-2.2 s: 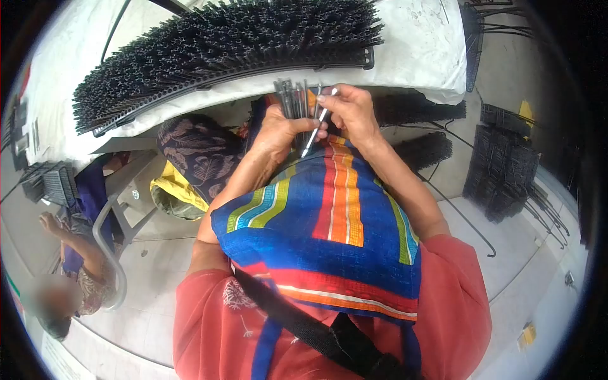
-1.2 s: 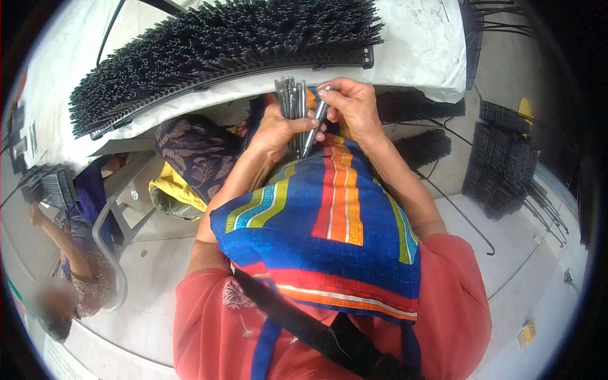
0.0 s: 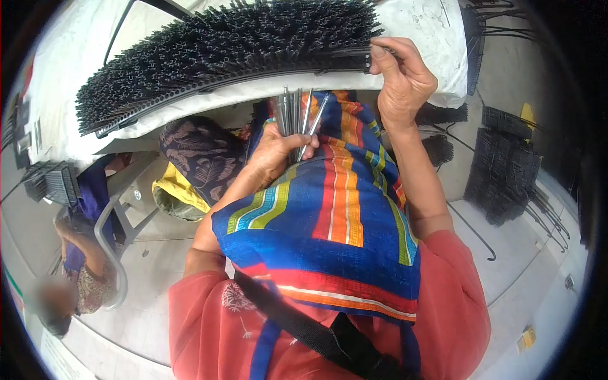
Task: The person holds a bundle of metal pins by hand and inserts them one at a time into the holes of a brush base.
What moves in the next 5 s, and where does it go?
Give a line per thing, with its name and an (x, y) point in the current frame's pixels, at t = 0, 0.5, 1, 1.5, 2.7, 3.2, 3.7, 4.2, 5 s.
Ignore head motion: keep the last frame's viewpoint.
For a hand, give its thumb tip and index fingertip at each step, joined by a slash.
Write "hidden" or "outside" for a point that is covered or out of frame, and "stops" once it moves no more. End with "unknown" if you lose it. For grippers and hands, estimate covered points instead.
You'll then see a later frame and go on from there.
bundle of metal pins: (295, 120) (297, 106) (302, 107) (303, 107) (298, 100) (300, 105) (300, 106) (302, 118) (306, 114)
metal pin: hidden hidden hidden hidden hidden (329, 120) (323, 122) (379, 64) (358, 48)
left hand: (312, 143)/(316, 131) (311, 124)/(314, 106) (317, 124)/(322, 111) (318, 126)/(322, 110) (315, 112)/(316, 103) (322, 122)/(320, 113) (323, 128)/(322, 116) (313, 134)/(319, 125) (318, 128)/(323, 119)
right hand: (370, 47)/(374, 41) (359, 49)/(364, 42) (364, 49)/(368, 42) (334, 45)/(336, 37) (325, 130)/(320, 128) (326, 104)/(329, 105) (325, 108)/(324, 108) (379, 60)/(382, 55) (362, 46)/(364, 42)

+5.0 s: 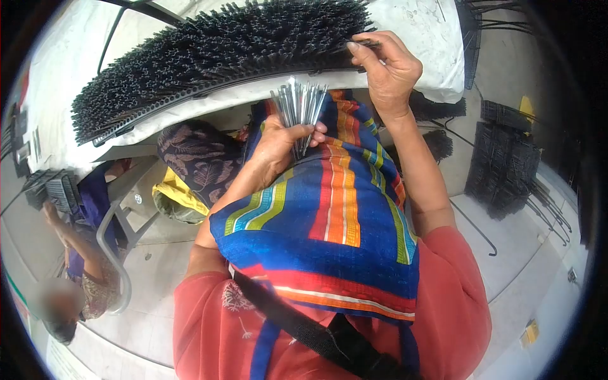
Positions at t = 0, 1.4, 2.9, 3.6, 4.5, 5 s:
bundle of metal pins: (300, 114) (285, 109) (293, 99) (292, 111) stops
metal pin: (350, 47) (337, 54) hidden hidden hidden hidden
metal pin: hidden hidden hidden (314, 115) (334, 50) hidden
left hand: (313, 128)/(317, 119) (298, 118)/(305, 111) (306, 106)/(311, 100) (310, 122)/(315, 111) (309, 127)/(313, 119) (311, 126)/(316, 113)
right hand: (353, 44)/(355, 40) (342, 55)/(341, 48) (332, 85)/(332, 79) (311, 97)/(312, 97) (345, 47)/(345, 41) (325, 47)/(327, 39)

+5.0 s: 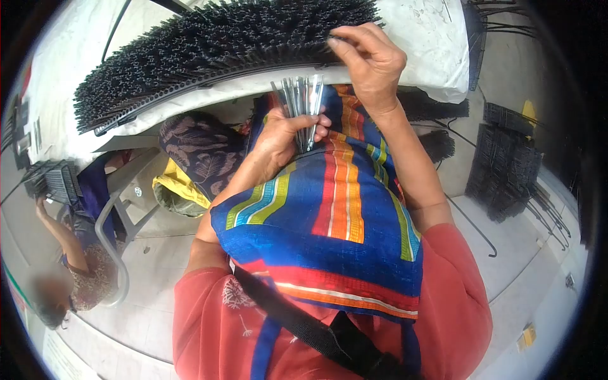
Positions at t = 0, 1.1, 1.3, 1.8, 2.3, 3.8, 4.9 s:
bundle of metal pins: (301, 106) (312, 94) (316, 97) (309, 97) (315, 98) (310, 99) (321, 107)
metal pin: hidden hidden hidden (360, 91) (381, 46) hidden hidden
metal pin: hidden hidden hidden hidden hidden (336, 101) (394, 49)
left hand: (317, 120)/(322, 108) (324, 105)/(324, 97) (331, 108)/(334, 100) (325, 106)/(331, 101) (327, 106)/(333, 102) (331, 109)/(328, 104) (328, 116)/(335, 113)
right hand: (335, 41)/(337, 33) (330, 131)/(328, 123) (341, 120)/(343, 117) (367, 76)/(367, 76) (391, 46)/(393, 40) (347, 77)/(346, 75) (405, 47)/(410, 46)

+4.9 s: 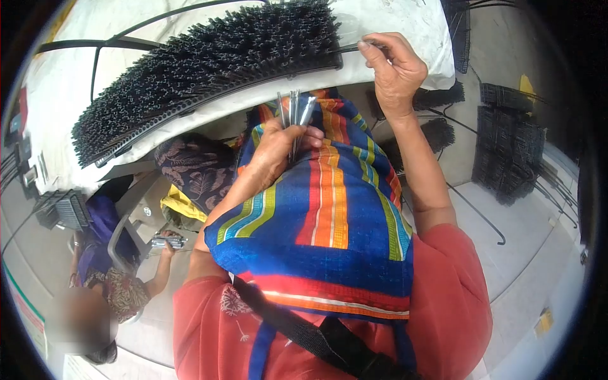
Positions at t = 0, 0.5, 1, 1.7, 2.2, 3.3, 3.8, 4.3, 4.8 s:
bundle of metal pins: (295, 118) (294, 116) (291, 115) (290, 113) (285, 111) (288, 113) (288, 111) (291, 104) (290, 120)
metal pin: hidden hidden hidden (310, 118) (331, 67) hidden hidden hidden hidden
left hand: (304, 126)/(311, 121) (304, 121)/(308, 120) (306, 119)/(306, 115) (304, 118)/(309, 114) (291, 111)/(299, 108) (298, 115)/(300, 107) (296, 114)/(300, 107) (304, 118)/(310, 110) (300, 129)/(305, 122)
right hand: (363, 42)/(368, 40) (343, 44)/(345, 37) (334, 70)/(342, 63) (314, 94)/(314, 93) (347, 60)/(351, 55) (310, 59)/(314, 49) (311, 77)/(316, 67) (306, 101)/(312, 104) (308, 106)/(310, 111)

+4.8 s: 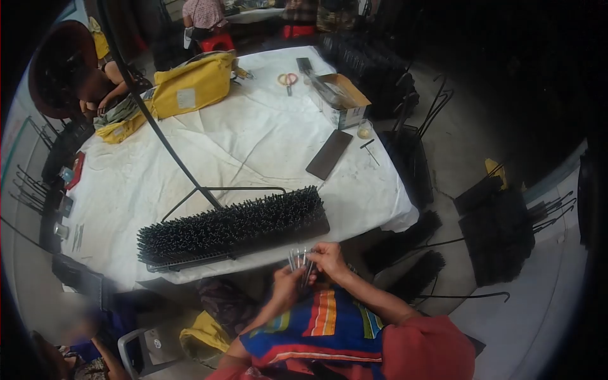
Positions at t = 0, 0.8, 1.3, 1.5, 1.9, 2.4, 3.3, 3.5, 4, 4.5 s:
metal pin: hidden (314, 267) (325, 254) (327, 250) (333, 241) (324, 218) hidden hidden hidden hidden
metal pin: hidden hidden hidden hidden hidden hidden hidden (314, 260) (330, 220) (327, 217)
right hand: (308, 254)/(310, 257) (311, 261)/(312, 263) (332, 242)/(333, 246) (335, 238)/(335, 241) (341, 233)/(339, 233) (328, 215)/(329, 212) (318, 224)/(319, 220) (311, 248)/(312, 246) (336, 215)/(337, 213) (334, 212)/(335, 210)

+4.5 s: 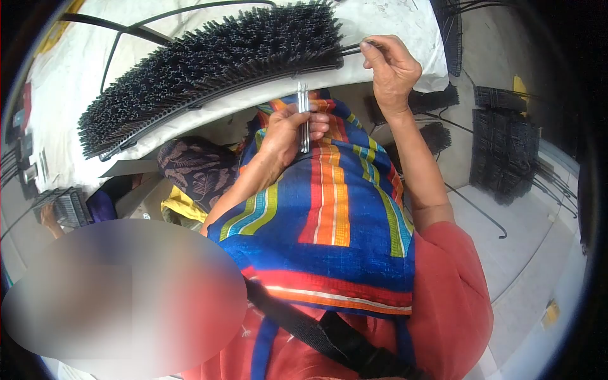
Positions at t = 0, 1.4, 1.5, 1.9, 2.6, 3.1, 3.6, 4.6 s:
bundle of metal pins: (304, 112) (272, 93) (268, 96) (265, 99) (255, 100) (251, 109) (294, 85) (360, 57)
left hand: (306, 112)/(317, 108) (282, 102)/(286, 94) (281, 104)/(285, 97) (276, 110)/(281, 101) (253, 109)/(262, 104) (255, 118)/(260, 114) (267, 131)/(269, 133) (239, 119)/(248, 120)
right hand: (363, 45)/(364, 42) (305, 122)/(306, 122) (301, 130)/(304, 133) (294, 148)/(297, 149) (271, 132)/(274, 138) (270, 140)/(271, 144) (278, 111)/(274, 106) (363, 75)/(357, 76)

